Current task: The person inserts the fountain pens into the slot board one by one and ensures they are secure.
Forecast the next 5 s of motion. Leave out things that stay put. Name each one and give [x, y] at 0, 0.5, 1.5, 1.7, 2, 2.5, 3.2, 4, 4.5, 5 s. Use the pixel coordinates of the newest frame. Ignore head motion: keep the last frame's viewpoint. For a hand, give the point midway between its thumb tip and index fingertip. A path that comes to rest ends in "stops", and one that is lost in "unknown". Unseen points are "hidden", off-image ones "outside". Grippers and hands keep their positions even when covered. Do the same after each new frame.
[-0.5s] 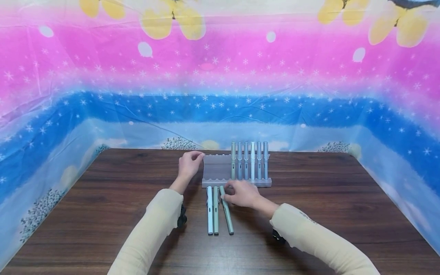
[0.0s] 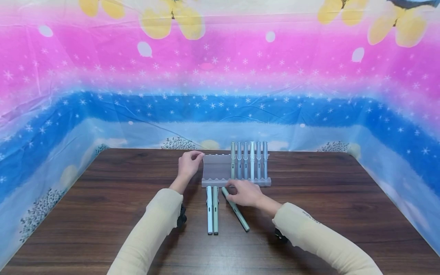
green fountain pen: [235, 209] [232, 209] [242, 213] [242, 214] [242, 216] [243, 215] [243, 206] [238, 185] [237, 172] [235, 165]
right hand: [221, 188] [219, 187] [224, 193] [223, 194] [223, 197] [224, 195] [226, 184] [226, 163] [227, 151] [228, 144]

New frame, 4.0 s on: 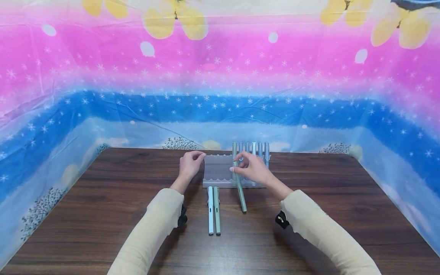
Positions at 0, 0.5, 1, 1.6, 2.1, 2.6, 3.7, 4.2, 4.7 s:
green fountain pen: [239, 186] [238, 173] [236, 165] [234, 161] [232, 162] stops
right hand: [228, 164] [229, 152] [229, 145] [229, 141] [227, 143] [225, 147] stops

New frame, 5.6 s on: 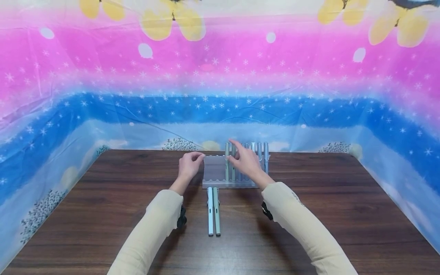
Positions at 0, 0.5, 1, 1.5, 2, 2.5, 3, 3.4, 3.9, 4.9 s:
green fountain pen: [217, 212] [217, 212] [217, 212] [217, 212] [217, 212] [217, 211] [221, 212] [233, 210] [238, 210] [234, 216]
right hand: [223, 148] [226, 156] [229, 169] [226, 180] [219, 191] [214, 190] [215, 191] [220, 191] [223, 190] [220, 196]

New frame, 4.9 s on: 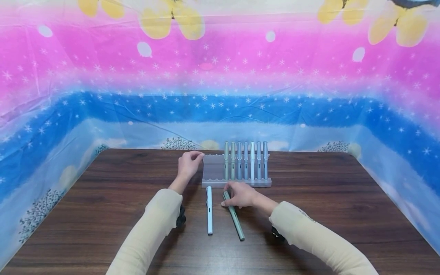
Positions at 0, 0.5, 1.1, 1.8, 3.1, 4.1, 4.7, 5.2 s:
green fountain pen: [234, 215] [236, 211] [236, 200] [230, 179] [224, 162] [222, 163] stops
right hand: [219, 195] [220, 189] [224, 175] [222, 157] [223, 145] [218, 147] stops

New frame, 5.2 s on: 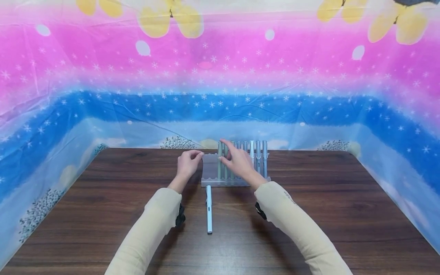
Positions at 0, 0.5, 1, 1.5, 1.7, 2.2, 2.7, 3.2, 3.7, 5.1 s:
light blue fountain pen: [210, 209] [210, 209] [210, 209] [210, 209] [210, 209] [210, 209] [210, 209] [210, 209] [210, 209] [225, 210]
right hand: [216, 148] [215, 147] [215, 147] [215, 147] [216, 151] [216, 168] [214, 179] [209, 185] [205, 187] [207, 194]

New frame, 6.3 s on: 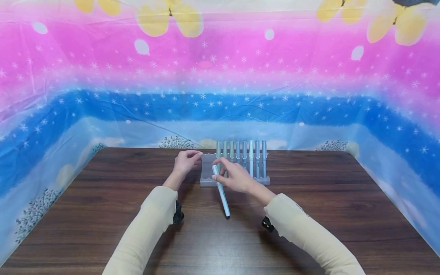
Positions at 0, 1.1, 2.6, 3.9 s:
light blue fountain pen: [221, 191] [218, 161] [213, 163] [212, 160]
right hand: [209, 169] [212, 142] [208, 146] [208, 146]

